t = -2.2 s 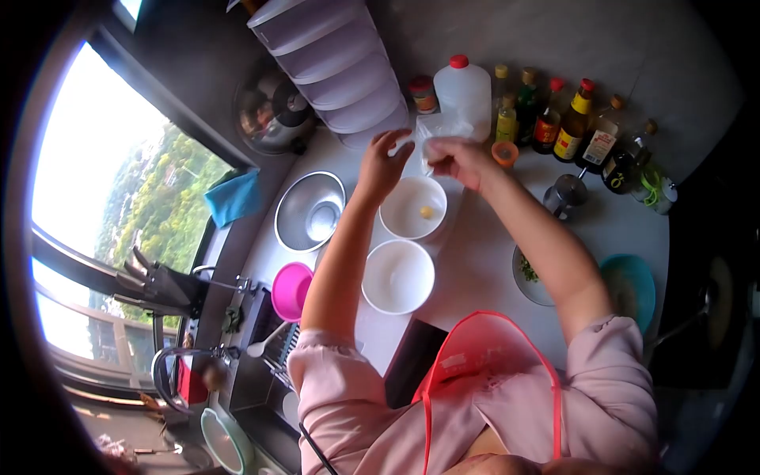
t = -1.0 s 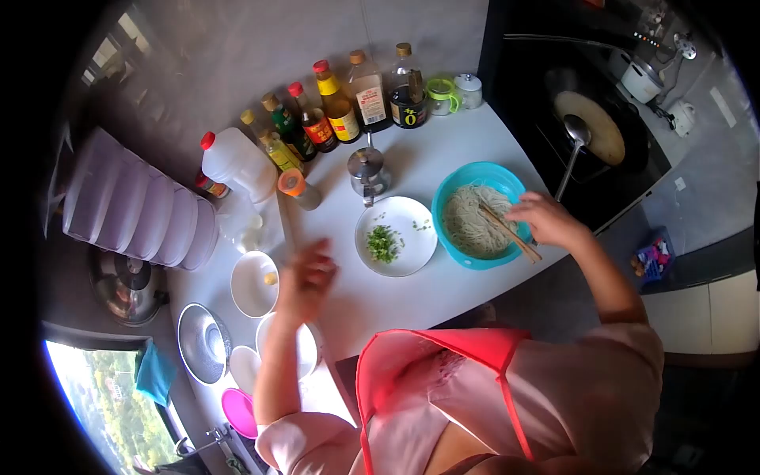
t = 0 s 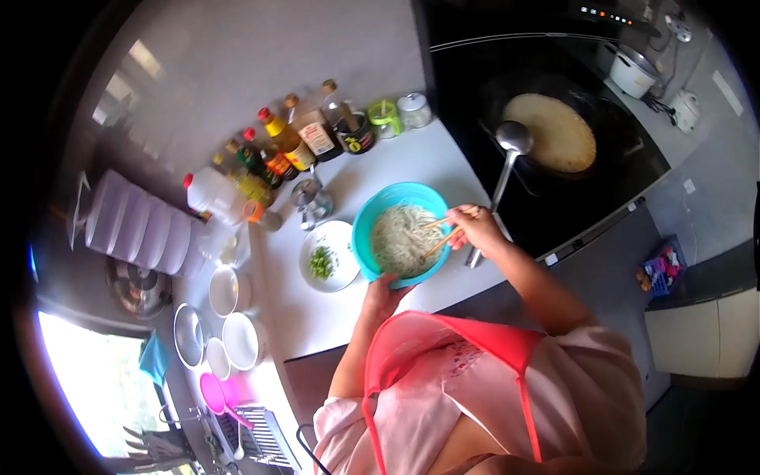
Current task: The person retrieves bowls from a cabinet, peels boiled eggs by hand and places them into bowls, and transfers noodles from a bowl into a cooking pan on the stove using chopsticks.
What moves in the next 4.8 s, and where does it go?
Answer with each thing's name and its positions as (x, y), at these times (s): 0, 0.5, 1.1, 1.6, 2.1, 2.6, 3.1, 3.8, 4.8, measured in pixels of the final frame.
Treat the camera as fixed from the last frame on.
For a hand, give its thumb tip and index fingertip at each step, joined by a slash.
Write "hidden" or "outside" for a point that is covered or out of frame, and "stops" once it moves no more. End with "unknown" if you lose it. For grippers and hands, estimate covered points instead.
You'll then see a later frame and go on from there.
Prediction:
teal plastic bowl: (401, 234) (413, 232) (492, 161) (521, 116) (526, 106) (524, 105) (530, 105) (529, 103) (541, 105)
pair of wooden chopsticks: (449, 230) (447, 229) (551, 130) (617, 75) (614, 120) (609, 91) (570, 107) (598, 80) (633, 97)
white noodles: (406, 239) (408, 237) (491, 160) (555, 99) (521, 119) (535, 113) (518, 124) (543, 102) (556, 120)
left hand: (396, 274)/(397, 262) (402, 273)/(404, 258) (468, 208)/(470, 199) (504, 148)/(503, 151) (513, 134)/(504, 137) (511, 133)/(501, 136) (519, 135)/(509, 133) (517, 131)/(508, 133) (532, 129)/(521, 129)
right hand: (452, 212)/(448, 218) (470, 203)/(459, 215) (568, 112)/(555, 121) (634, 76)/(623, 76) (621, 113)/(612, 117) (605, 74)/(593, 78) (576, 90)/(567, 101) (615, 80)/(609, 83) (636, 83)/(623, 86)

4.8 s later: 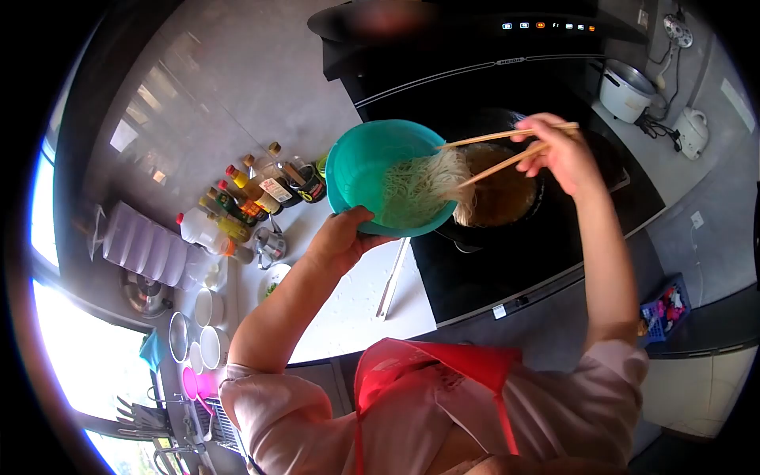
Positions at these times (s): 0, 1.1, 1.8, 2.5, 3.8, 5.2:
teal plastic bowl: (394, 178) (383, 167) (381, 170) (387, 165) (372, 173) (374, 182)
pair of wooden chopsticks: (508, 148) (527, 123) (497, 128) (456, 160) (547, 147) (437, 160)
white noodles: (425, 188) (472, 159) (479, 194) (479, 194) (487, 189) (463, 176)
left hand: (373, 210)/(380, 204) (362, 200)/(370, 197) (363, 201)/(370, 198) (365, 199)/(373, 196) (354, 207)/(363, 200) (352, 219)/(360, 211)
right hand: (538, 119)/(524, 127) (568, 121)/(556, 126) (538, 95)/(523, 106) (473, 132)/(466, 147) (574, 133)/(566, 139) (435, 131)/(435, 145)

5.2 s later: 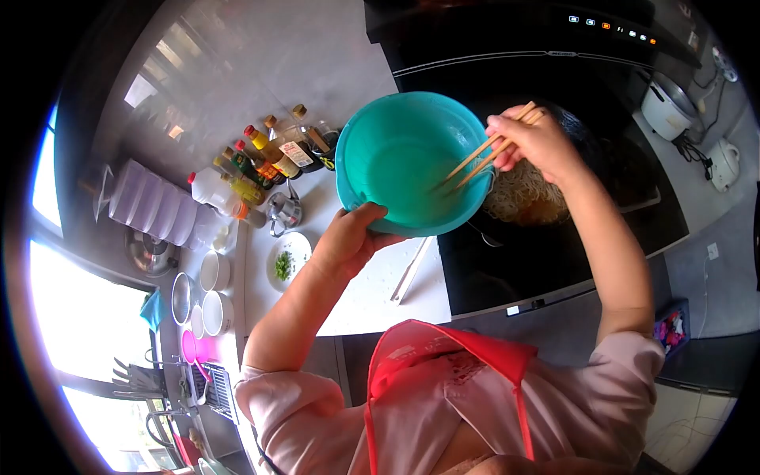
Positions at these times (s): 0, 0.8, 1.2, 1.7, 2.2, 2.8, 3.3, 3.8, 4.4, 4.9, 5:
teal plastic bowl: (414, 164) (413, 154) (411, 153) (417, 152) (415, 152) (410, 153) (409, 154) (403, 161) (386, 193) (371, 214) (368, 220)
pair of wooden chopsticks: (489, 151) (526, 156) (571, 153) (488, 153) (540, 148) (563, 153) (560, 166) (576, 148) (470, 223) (466, 212) (477, 202)
left hand: (385, 204)/(393, 194) (389, 189)/(394, 181) (388, 187)/(392, 179) (392, 187)/(396, 178) (389, 185)/(395, 178) (386, 188)/(389, 181) (384, 189)/(389, 183) (373, 204)/(378, 196) (353, 244)/(364, 232) (344, 263)/(352, 249) (341, 269)/(348, 255)
right hand: (493, 118)/(490, 134) (539, 156)/(532, 153) (578, 152)/(577, 152) (501, 128)/(493, 134) (547, 140)/(544, 142) (589, 140)/(579, 140) (577, 165)/(570, 165) (599, 141)/(588, 142) (468, 222)/(468, 214) (503, 165)/(495, 184) (530, 152)/(518, 170)

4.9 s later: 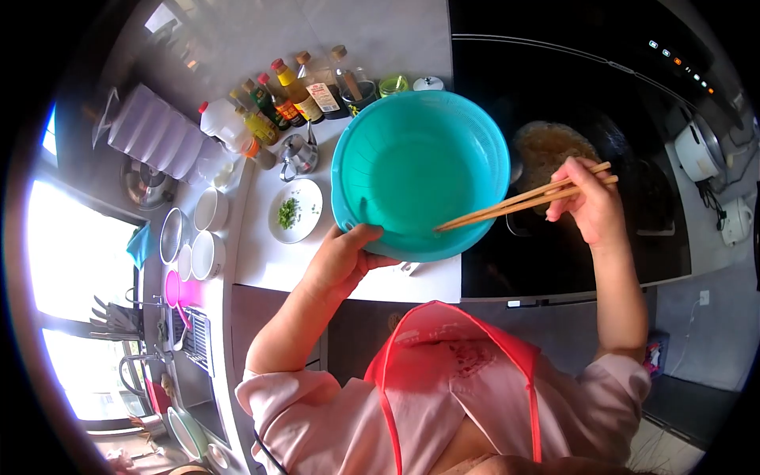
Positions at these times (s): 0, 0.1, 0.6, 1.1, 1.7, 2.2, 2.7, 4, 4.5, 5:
teal plastic bowl: (420, 176) (412, 181) (295, 215) (211, 248) (243, 249) (250, 248) (252, 241) (254, 235) stops
pair of wooden chopsticks: (527, 198) (538, 190) (593, 167) (600, 164) (580, 139) (580, 126) (610, 138) (625, 147) (625, 197) (593, 175)
white noodles: (551, 160) (551, 160) (561, 183) (559, 175) (553, 164) (556, 160) (568, 166) (572, 171) (564, 177) (570, 178)
left hand: (379, 225)/(385, 210) (372, 231)/(378, 216) (281, 268)/(287, 255) (221, 286)/(234, 280) (244, 280)/(252, 276) (249, 278)/(257, 273) (247, 272)/(257, 268) (269, 252)/(277, 254) (370, 216)/(377, 218) (380, 236)/(385, 239)
right hand: (577, 161)/(563, 177) (604, 157)/(587, 170) (602, 156)/(599, 158) (617, 148)/(613, 153) (591, 128)/(586, 133) (592, 112)/(588, 119) (618, 122)/(617, 128) (628, 131)/(628, 141) (640, 172)/(635, 185) (617, 153)/(608, 162)

